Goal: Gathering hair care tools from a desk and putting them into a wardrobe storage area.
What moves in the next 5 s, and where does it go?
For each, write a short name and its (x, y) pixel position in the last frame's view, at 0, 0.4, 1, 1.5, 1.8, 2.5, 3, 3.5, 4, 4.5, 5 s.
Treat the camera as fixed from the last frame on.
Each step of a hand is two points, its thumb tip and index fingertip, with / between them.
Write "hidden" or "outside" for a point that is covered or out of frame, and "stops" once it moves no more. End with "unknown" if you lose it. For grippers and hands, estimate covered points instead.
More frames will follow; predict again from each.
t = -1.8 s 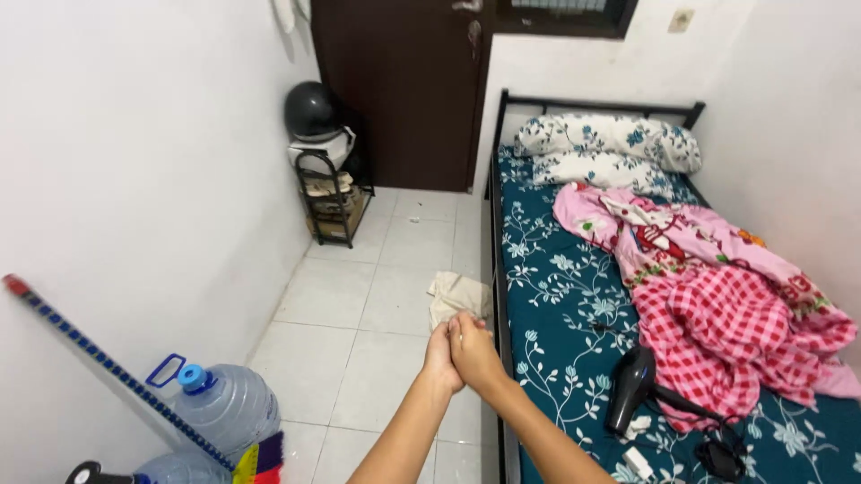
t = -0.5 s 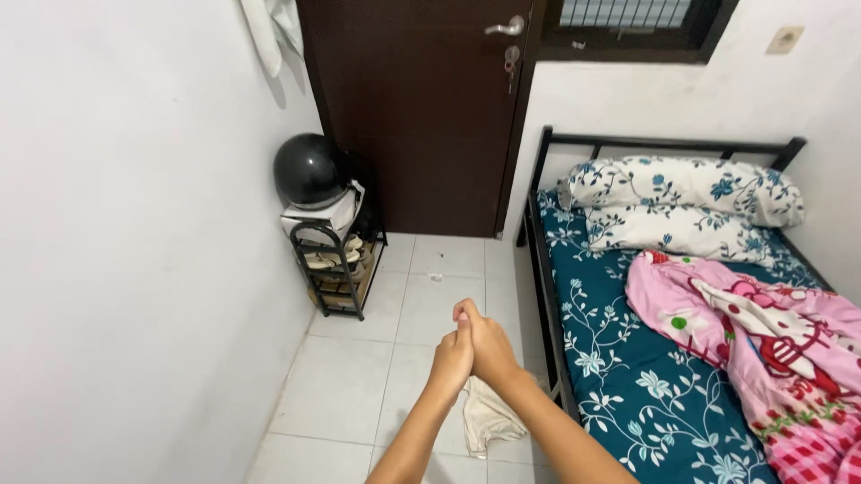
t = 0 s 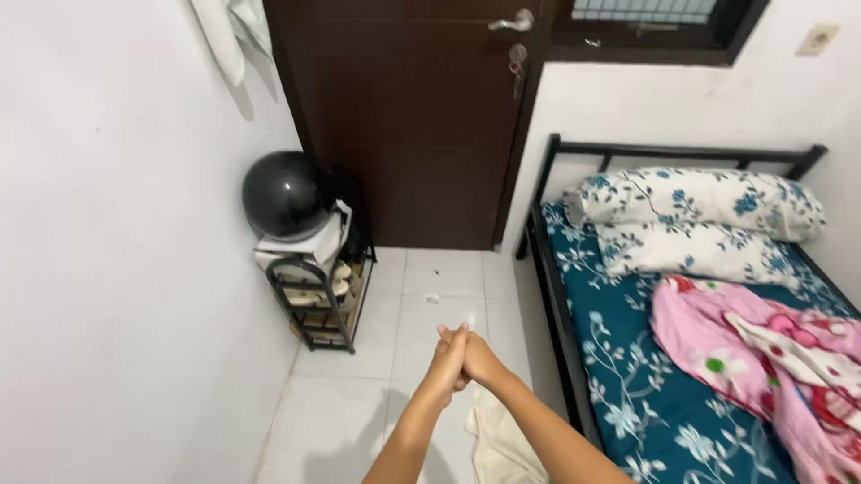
left hand: (463, 321)/(467, 346) (431, 237)/(444, 266) (438, 174)/(448, 191) (459, 152)/(459, 160) (454, 152)/(458, 164) (451, 134)/(461, 150) (479, 89)/(490, 98) (486, 60)/(483, 41) (489, 82)/(483, 55) (501, 87)/(495, 58) (510, 80)/(507, 52)
right hand: (441, 322)/(444, 356) (421, 237)/(428, 265) (438, 177)/(438, 187) (474, 171)/(471, 185) (476, 154)/(474, 165) (454, 135)/(451, 154) (495, 59)/(491, 76) (493, 54)/(502, 42) (492, 63)/(495, 56) (500, 60)/(504, 53) (515, 58)/(520, 49)

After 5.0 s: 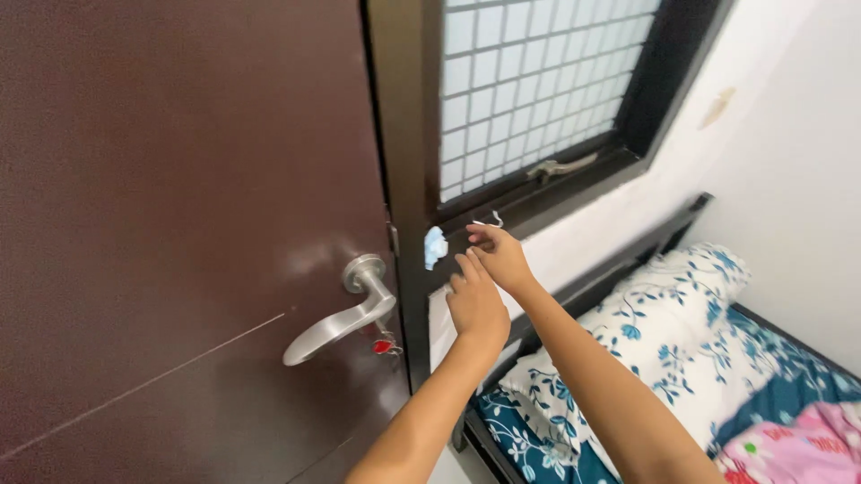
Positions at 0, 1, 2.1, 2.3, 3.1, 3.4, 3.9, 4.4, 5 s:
left hand: (489, 303)/(465, 253) outside unknown
right hand: (472, 250)/(470, 228) outside unknown

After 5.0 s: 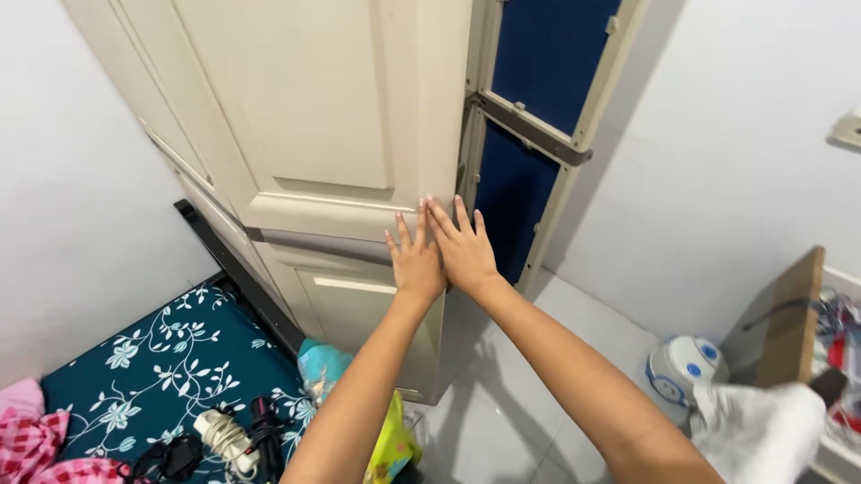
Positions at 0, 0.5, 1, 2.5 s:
left hand: (445, 264)/(434, 223) (435, 215)/(422, 184) (426, 202)/(415, 186) (549, 119)/(522, 89)
right hand: (441, 260)/(427, 206) (430, 192)/(417, 158) (438, 186)/(419, 149) (596, 128)/(640, 71)

